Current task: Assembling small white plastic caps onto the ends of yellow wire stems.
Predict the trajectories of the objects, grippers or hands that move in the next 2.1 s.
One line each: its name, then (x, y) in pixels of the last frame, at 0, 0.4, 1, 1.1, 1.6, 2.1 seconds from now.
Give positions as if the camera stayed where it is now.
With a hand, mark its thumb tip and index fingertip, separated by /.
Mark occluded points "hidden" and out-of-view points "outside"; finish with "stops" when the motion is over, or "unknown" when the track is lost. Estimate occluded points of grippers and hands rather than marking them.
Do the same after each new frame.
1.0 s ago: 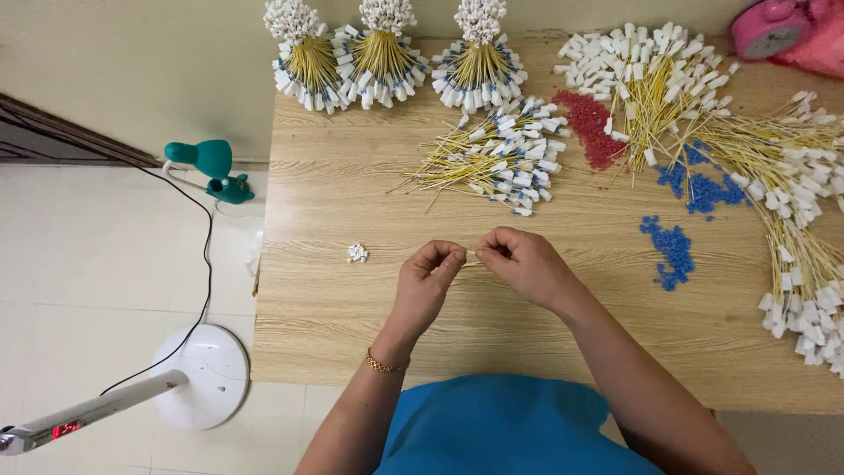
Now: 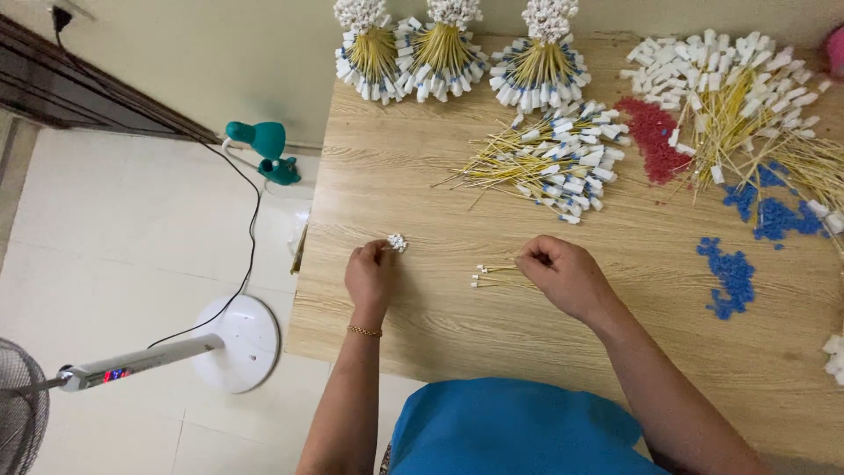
small bunch of yellow wire stems: (502, 272) (507, 267) (523, 256) stops
left hand: (389, 250)/(381, 243) (438, 240)/(438, 234) (503, 255)/(510, 246) (502, 254)/(510, 246) (501, 254)/(510, 247) (506, 258)/(512, 253)

